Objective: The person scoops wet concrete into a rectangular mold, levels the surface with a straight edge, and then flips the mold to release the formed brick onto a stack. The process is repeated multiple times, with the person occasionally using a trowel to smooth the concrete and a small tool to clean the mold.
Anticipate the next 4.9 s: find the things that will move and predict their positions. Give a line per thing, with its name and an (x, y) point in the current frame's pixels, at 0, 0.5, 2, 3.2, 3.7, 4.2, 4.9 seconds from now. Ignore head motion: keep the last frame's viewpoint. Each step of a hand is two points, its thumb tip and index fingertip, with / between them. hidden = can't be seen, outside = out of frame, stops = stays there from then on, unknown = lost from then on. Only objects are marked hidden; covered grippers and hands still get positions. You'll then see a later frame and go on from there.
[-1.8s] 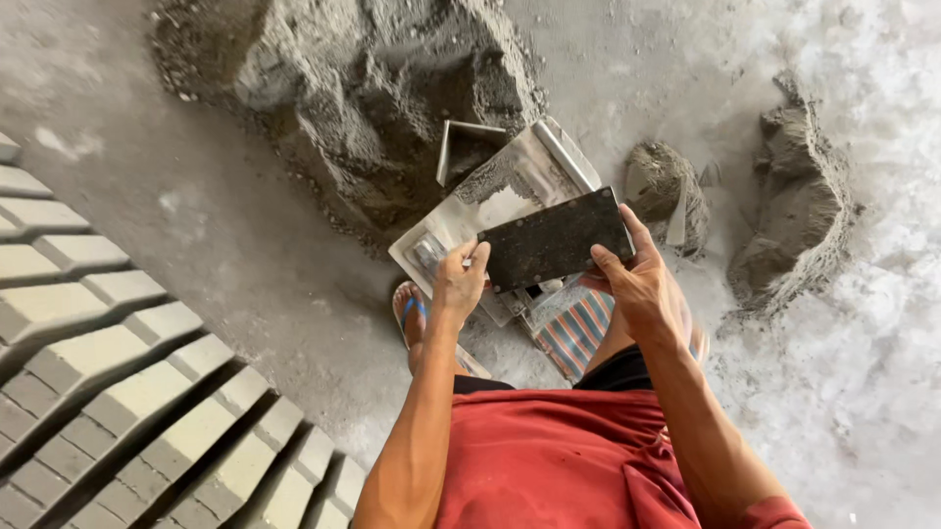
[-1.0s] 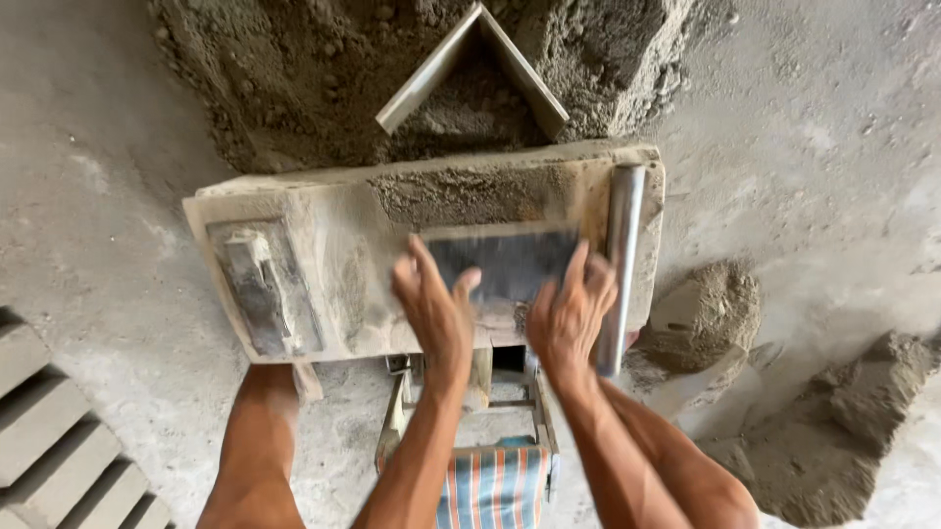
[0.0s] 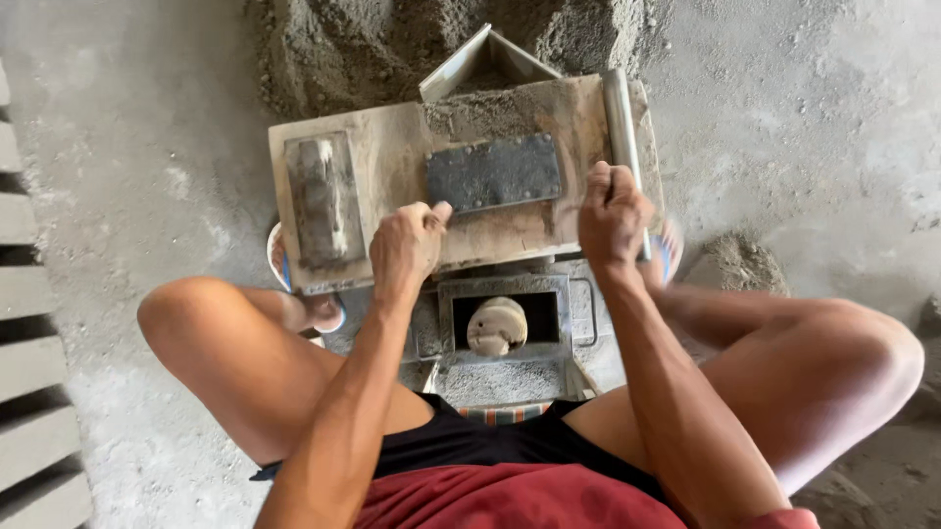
flat rectangular scraper: (454, 63) hidden (475, 39) (418, 44) outside outside (504, 111)
flat rectangular scraper: (523, 57) hidden (516, 44) (509, 51) outside outside (515, 182)
left hand: (447, 219)/(436, 246) (418, 302)/(409, 317) (464, 42)/(452, 46) (415, 34)/(411, 46) outside (424, 26)/(425, 23) (444, 108)/(450, 109)
right hand: (593, 176)/(590, 191) (592, 308)/(599, 294) (524, 44)/(528, 37) (505, 48)/(503, 68) outside outside/(575, 5) (570, 138)/(545, 142)

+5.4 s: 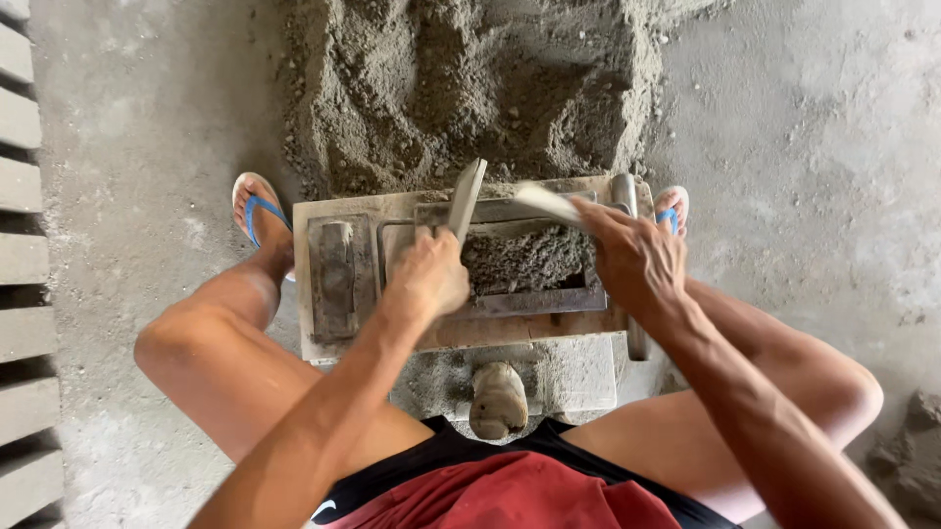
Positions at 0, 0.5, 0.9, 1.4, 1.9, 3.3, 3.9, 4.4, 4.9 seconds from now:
flat rectangular scraper: (466, 203) (533, 211) (389, 193) (429, 130) (453, 104) stops
flat rectangular scraper: (556, 206) (542, 368) (695, 244) (580, 102) (522, 86) stops
wooden press block with handle: hidden hidden hidden (351, 346) hidden (109, 399) (523, 238) (529, 244) (523, 256)
steel pipe: (631, 266) (631, 266) (631, 266) (631, 266) (631, 266) (631, 266) (638, 261) (680, 316) (638, 249)
left hand: (461, 275)/(446, 252) (476, 234)/(504, 213) (380, 238)/(399, 199) (412, 118)/(405, 114) (390, 233)/(395, 233) (114, 387)/(103, 357) (585, 263)/(562, 217) (586, 275)/(563, 232) (551, 299)/(529, 224)
right hand: (599, 242)/(563, 217) (594, 321)/(568, 326) (685, 279)/(686, 283) (607, 95)/(617, 100) (636, 241)/(628, 268) (166, 323)/(179, 310) (634, 301)/(651, 291) (672, 292)/(661, 320) (603, 249)/(594, 269)

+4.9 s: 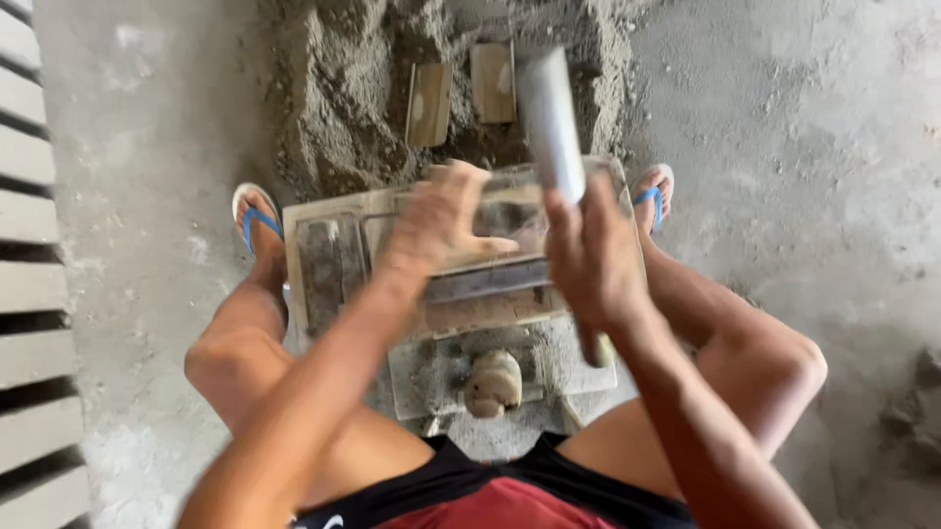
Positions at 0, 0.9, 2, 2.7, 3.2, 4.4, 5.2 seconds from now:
wooden press block with handle: (482, 228) (482, 230) (482, 238) (490, 227) (191, 283) (280, 446) (280, 446)
steel pipe: (566, 198) (598, 177) (542, 343) (587, 224) (631, 210) stops
green scrub brush: hidden hidden hidden hidden hidden outside (279, 485)
left hand: (511, 266)/(486, 197) (443, 286)/(428, 210) (440, 254)/(437, 199) (516, 258)/(499, 214) (211, 309)/(169, 275) (291, 468)/(262, 480) (295, 472)/(285, 467)
right hand: (533, 201)/(534, 226) (537, 185)/(529, 208) (521, 285)/(517, 323) (593, 260)/(584, 227) (213, 298)/(174, 260) (224, 514)/(193, 496) outside/(194, 522)

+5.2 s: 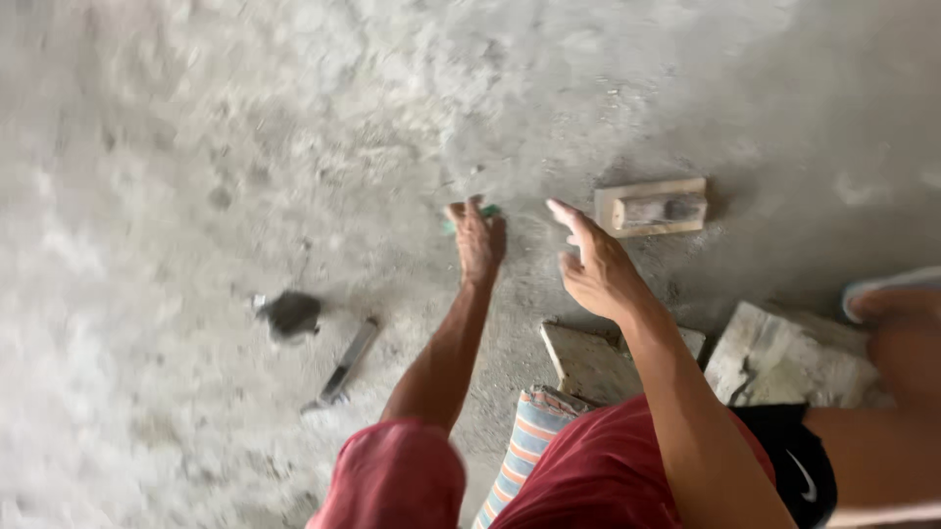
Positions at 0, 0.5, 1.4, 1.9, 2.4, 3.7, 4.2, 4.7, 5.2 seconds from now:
wooden press block with handle: (651, 207) (651, 207) (651, 207) (651, 207) (651, 207) outside outside outside outside
green scrub brush: (472, 219) (437, 170) (512, 139) (565, 155) (577, 166) outside outside outside outside
left hand: (487, 230)/(489, 217) (437, 206)/(403, 202) (486, 167)/(471, 160) (541, 162)/(538, 154) (577, 196)/(561, 168) outside outside outside outside
right hand: (568, 266)/(551, 209) (534, 224)/(533, 193) (559, 150)/(569, 144) (600, 160)/(616, 165) (612, 155)/(609, 169) outside outside outside outside

